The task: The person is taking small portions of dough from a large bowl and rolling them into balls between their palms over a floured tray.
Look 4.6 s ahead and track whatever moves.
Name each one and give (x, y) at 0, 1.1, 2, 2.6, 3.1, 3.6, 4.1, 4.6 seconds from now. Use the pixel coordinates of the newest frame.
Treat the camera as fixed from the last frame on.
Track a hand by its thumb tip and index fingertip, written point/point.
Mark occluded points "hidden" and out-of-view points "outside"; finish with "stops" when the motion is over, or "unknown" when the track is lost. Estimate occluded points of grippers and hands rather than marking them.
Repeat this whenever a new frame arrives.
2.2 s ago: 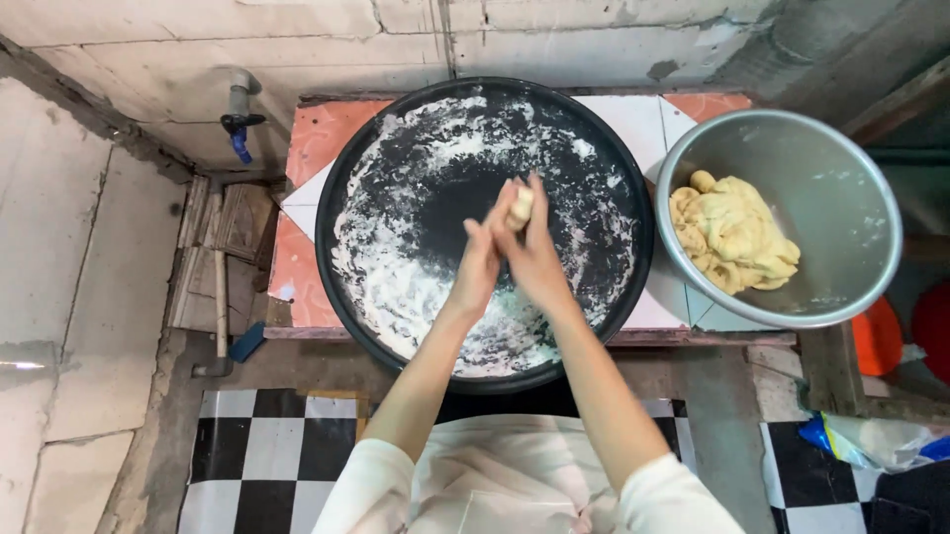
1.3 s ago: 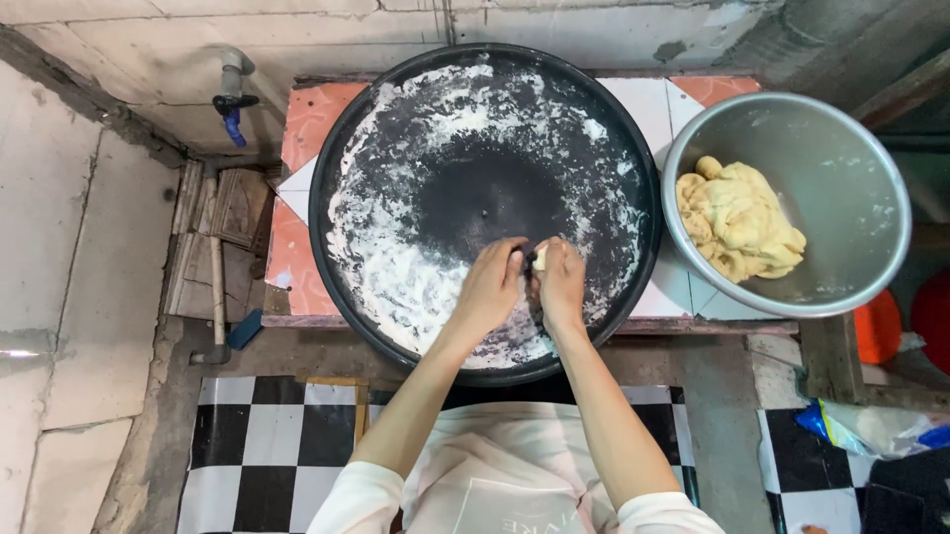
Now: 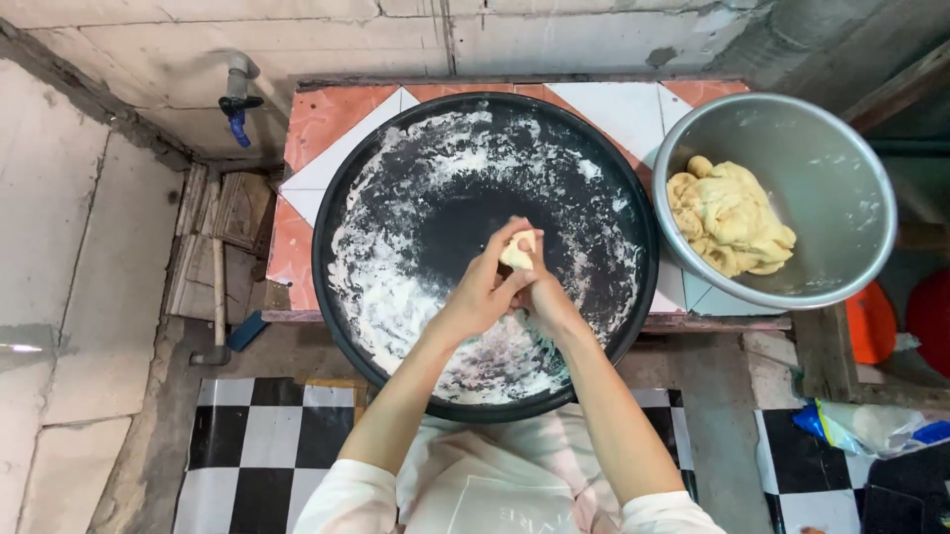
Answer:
small piece of dough: (517, 251) (480, 247) (520, 259) (481, 255) (487, 256) (487, 265) (521, 257) (520, 263)
left hand: (533, 273)/(526, 221) (481, 238)/(471, 211) (504, 237)/(499, 206) (470, 239)/(497, 262) (496, 241)/(498, 215) (489, 244)/(467, 211) (485, 238)/(504, 231) (487, 242)/(499, 226)
right hand: (521, 242)/(511, 232) (486, 262)/(485, 218) (505, 257)/(520, 214) (545, 238)/(538, 231) (529, 250)/(534, 233) (485, 274)/(494, 225) (515, 248)/(500, 253) (517, 254)/(501, 245)

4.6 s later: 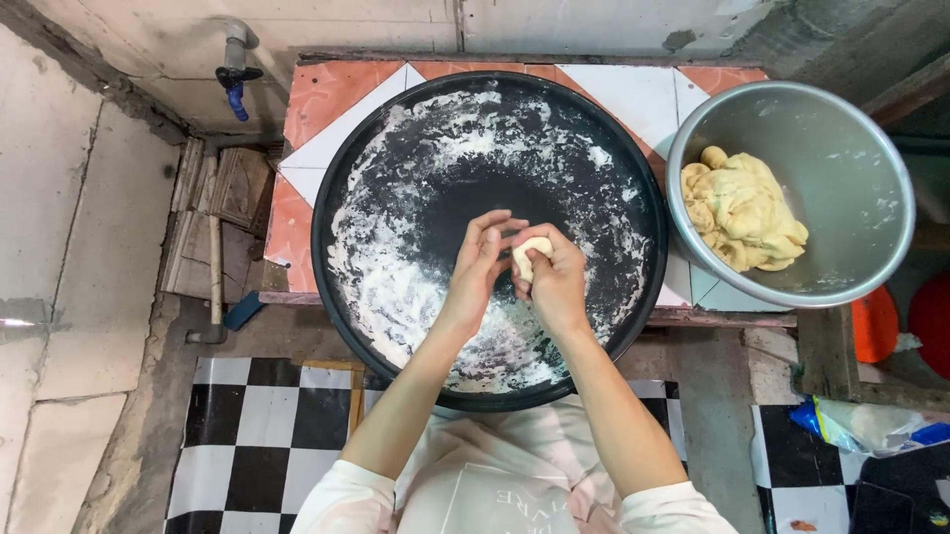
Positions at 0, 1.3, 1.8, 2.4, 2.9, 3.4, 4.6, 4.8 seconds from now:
small piece of dough: (530, 254) (487, 250) (533, 244) (495, 221) (462, 201) (492, 207) (534, 251) (518, 250)
left hand: (497, 231)/(509, 214) (500, 237)/(474, 202) (482, 237)/(511, 227) (531, 239)/(543, 210) (460, 185)/(481, 200) (500, 206)/(499, 162) (540, 274)/(539, 216) (533, 268)/(537, 217)
right hand: (527, 244)/(511, 235) (492, 268)/(499, 216) (527, 233)/(514, 245) (539, 232)/(547, 215) (549, 221)/(550, 210) (493, 253)/(509, 193) (535, 250)/(524, 241) (575, 229)/(536, 204)

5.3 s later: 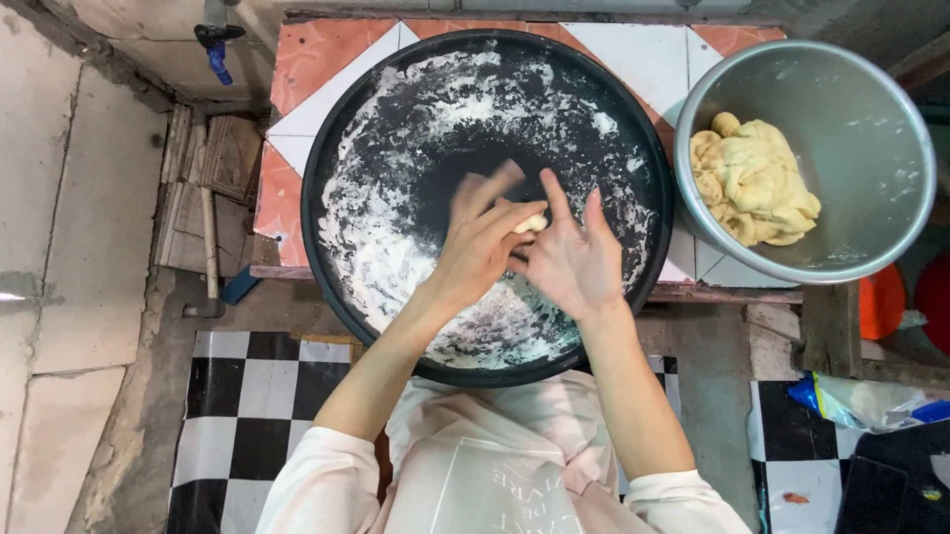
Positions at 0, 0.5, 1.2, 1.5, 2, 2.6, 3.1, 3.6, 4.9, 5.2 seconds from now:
small piece of dough: (530, 223) (480, 205) (542, 222) (501, 246) (526, 236) (560, 223) (544, 215) (508, 202) (520, 180) (516, 182)
left hand: (531, 234)/(543, 203) (463, 177)/(480, 226) (520, 227)/(518, 162) (477, 210)/(502, 128) (516, 192)/(532, 95) (555, 278)/(545, 125) (563, 226)/(565, 180) (513, 177)/(532, 205) (532, 180)/(536, 130) (522, 168)/(521, 125)
right hand: (600, 194)/(542, 170) (550, 220)/(524, 207) (532, 191)/(523, 148) (523, 224)/(519, 172) (556, 206)/(556, 144) (600, 154)/(594, 86) (615, 142)/(620, 99) (533, 217)/(537, 181) (524, 191)/(507, 210) (521, 218)/(523, 185)

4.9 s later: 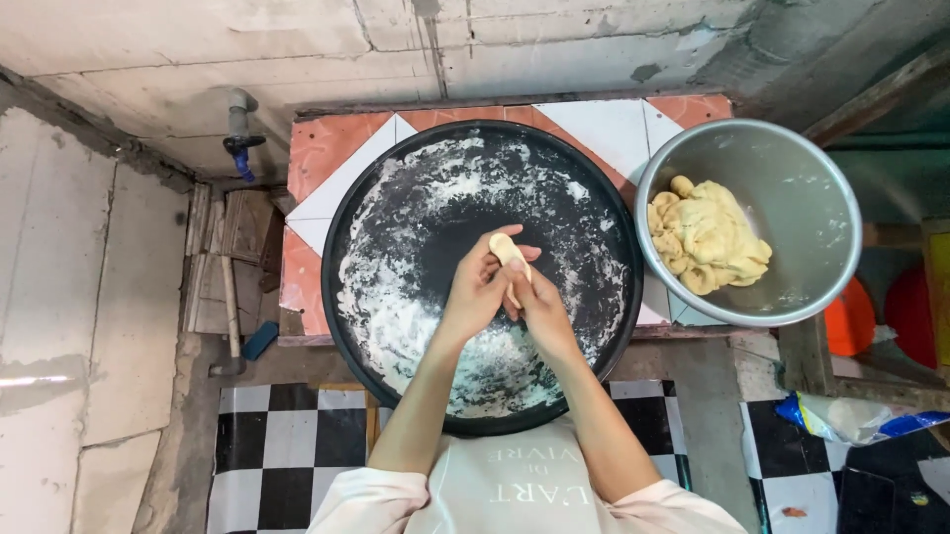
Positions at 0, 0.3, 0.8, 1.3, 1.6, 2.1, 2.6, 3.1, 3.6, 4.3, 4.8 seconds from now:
small piece of dough: (509, 261) (506, 263) (490, 270) (507, 274) (495, 269) (494, 261) (488, 278) (523, 274) (535, 254) (532, 255) (528, 256)
left hand: (519, 264)/(518, 224) (509, 256)/(506, 223) (490, 244)/(476, 216) (488, 251)/(516, 237) (489, 254)/(506, 244) (494, 249)/(501, 236) (458, 241)/(480, 271) (485, 279)/(514, 226) (487, 253)/(508, 240) (499, 257)/(506, 241) (500, 256)/(508, 249)
right hand: (513, 268)/(500, 284) (513, 288)/(513, 261) (512, 302)/(526, 268) (525, 293)/(513, 277) (530, 289)/(536, 259) (528, 296)/(523, 284) (527, 290)/(519, 281) (504, 281)/(519, 237) (538, 256)/(531, 233) (523, 255)/(519, 242) (540, 255)/(533, 229)

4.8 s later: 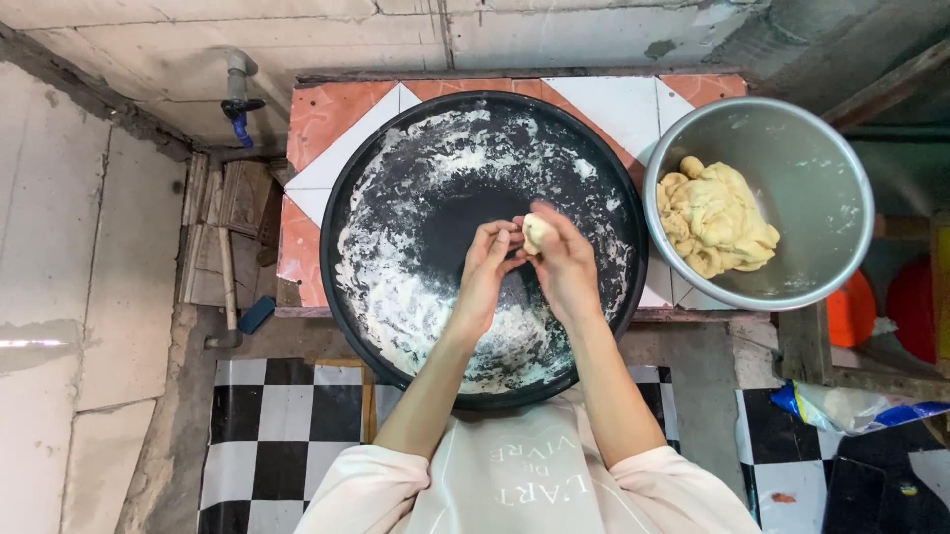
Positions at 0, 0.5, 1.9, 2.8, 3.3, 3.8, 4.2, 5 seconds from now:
small piece of dough: (534, 233) (535, 242) (467, 263) hidden hidden hidden hidden (520, 301)
left hand: (506, 231)/(515, 226) (514, 237)/(519, 223) (432, 227)/(469, 270) (512, 309)/(512, 188) (503, 286)/(497, 184) (525, 323)/(513, 198) (532, 329)/(514, 207) (513, 334)/(509, 208)
right hand: (547, 232)/(541, 205) (527, 244)/(537, 231) (555, 259)/(551, 248) (537, 286)/(557, 192) (507, 311)/(538, 224) (530, 293)/(537, 219) (530, 285)/(546, 212) (546, 251)/(557, 198)

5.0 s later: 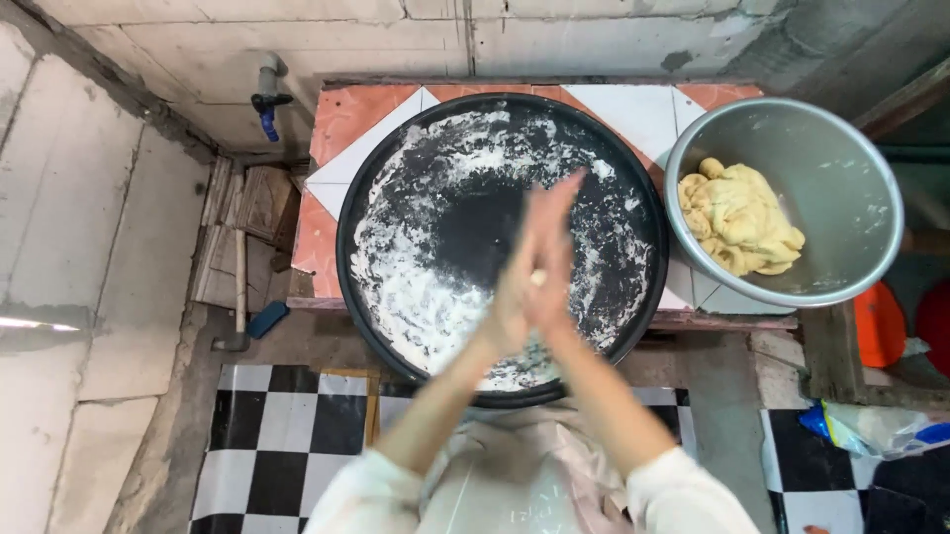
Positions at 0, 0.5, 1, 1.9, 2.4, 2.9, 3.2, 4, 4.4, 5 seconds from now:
small piece of dough: (537, 277) (530, 261) (513, 243) (517, 240) (522, 241) (512, 259) (504, 256) (485, 252) (524, 266) (523, 242)
left hand: (531, 300)/(528, 184) (545, 262)/(563, 222) (509, 226)/(530, 247) (523, 223)/(553, 229) (524, 226)/(551, 231) (493, 206)/(529, 213) (485, 211)/(519, 209) (489, 246)/(495, 261) (530, 259)/(527, 223) (490, 240)/(500, 227)
right hand: (565, 226)/(576, 177) (594, 220)/(618, 183) (549, 262)/(533, 239) (521, 252)/(505, 264) (521, 264)/(511, 273) (513, 300)/(521, 251) (510, 304)/(532, 268) (568, 288)/(561, 273) (546, 276)/(553, 229) (528, 233)/(518, 220)

